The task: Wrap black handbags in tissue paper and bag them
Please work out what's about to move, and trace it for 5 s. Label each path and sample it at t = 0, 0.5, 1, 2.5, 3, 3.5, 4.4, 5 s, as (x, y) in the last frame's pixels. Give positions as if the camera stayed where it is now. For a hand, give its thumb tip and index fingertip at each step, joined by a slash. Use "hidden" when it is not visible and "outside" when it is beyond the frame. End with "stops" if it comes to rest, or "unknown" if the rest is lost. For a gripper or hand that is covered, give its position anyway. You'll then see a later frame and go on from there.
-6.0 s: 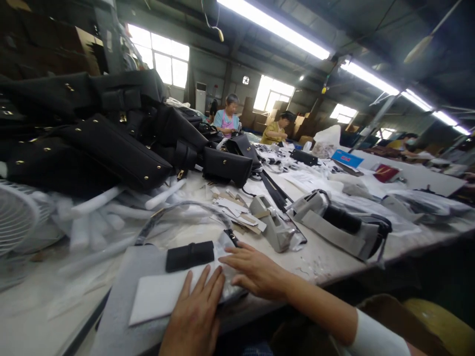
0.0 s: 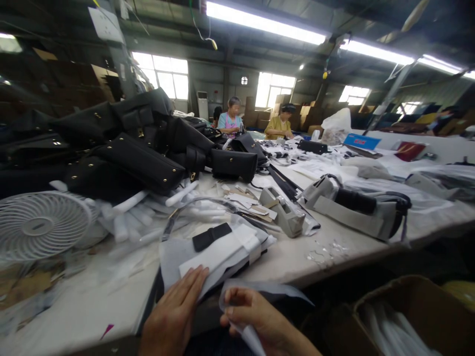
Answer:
black handbag covered in tissue and foam: (212, 255) (215, 254) (205, 261) hidden hidden hidden (206, 252) (207, 240)
translucent tissue paper strip: (241, 291) (243, 290) hidden hidden hidden (292, 250) (248, 276) (249, 272)
left hand: (189, 299)/(204, 273) (177, 299)/(205, 275) (175, 298)/(201, 275) unknown
right hand: (225, 315)/(226, 301) (217, 319)/(210, 306) (191, 237)/(189, 233) (179, 244)/(184, 244) (183, 230)/(183, 231) (279, 263)/(278, 259) (241, 289)/(240, 288) (227, 273)/(222, 277)

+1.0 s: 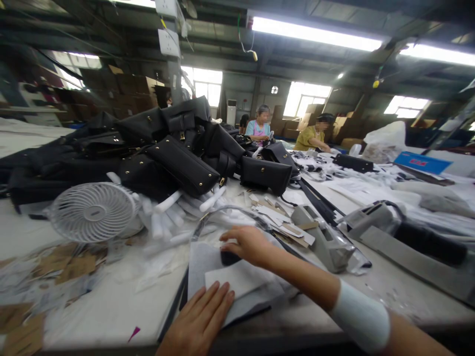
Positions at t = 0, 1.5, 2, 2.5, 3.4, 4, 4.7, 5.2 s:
black handbag covered in tissue and foam: (236, 282) hidden hidden hidden (237, 270) (241, 258) (223, 243) (227, 242)
translucent tissue paper strip: hidden hidden hidden (347, 296) (295, 320) (288, 310) (255, 279) (256, 274)
right hand: (223, 250)/(220, 244) (208, 254)/(211, 254) (212, 238)/(212, 240) (330, 310)/(324, 301) (289, 338)/(283, 332) (263, 306)/(253, 306) (238, 298)/(232, 276) (237, 281)/(237, 285)

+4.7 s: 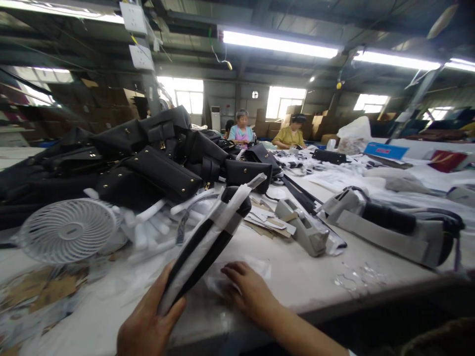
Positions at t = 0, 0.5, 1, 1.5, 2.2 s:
black handbag covered in tissue and foam: (208, 242) (211, 241) (229, 271) (228, 263) (218, 239)
translucent tissue paper strip: (241, 273) (242, 269) (251, 272) (261, 276) (259, 260)
left hand: (174, 286)/(169, 261) (177, 286)/(172, 259) (190, 319)/(202, 292) (189, 303)/(196, 274) (180, 280)/(181, 249)
right hand: (226, 293)/(220, 274) (224, 277)/(225, 281) unknown

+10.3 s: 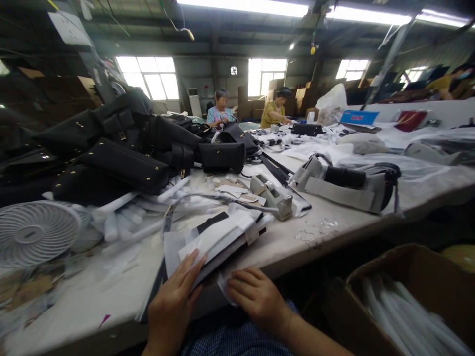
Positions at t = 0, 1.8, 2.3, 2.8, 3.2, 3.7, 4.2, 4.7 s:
translucent tissue paper strip: (223, 285) (194, 249) (186, 246) (190, 255) (192, 258) (197, 278) (194, 286) (196, 294)
right hand: (235, 297)/(226, 292) (185, 236)/(181, 240) (193, 244)/(180, 240) (203, 271)/(191, 263) (202, 264)/(199, 268) (208, 289)/(201, 291) (201, 280)/(197, 269) (200, 273)/(199, 270)

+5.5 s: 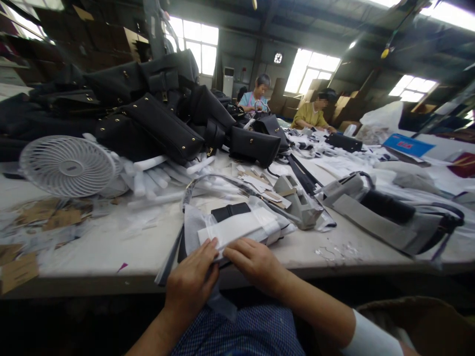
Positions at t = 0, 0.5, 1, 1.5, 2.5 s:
translucent tissue paper strip: (220, 282) (222, 284) (220, 285) (221, 298) (226, 268)
left hand: (213, 261)/(219, 248) (214, 270)/(221, 259) (211, 270)/(219, 261) (212, 268)/(220, 260) (206, 270)/(219, 261)
right hand: (229, 259)/(222, 255) (225, 266)/(226, 268) (232, 296)/(229, 281) (223, 316)/(226, 319) (239, 296)/(226, 286)

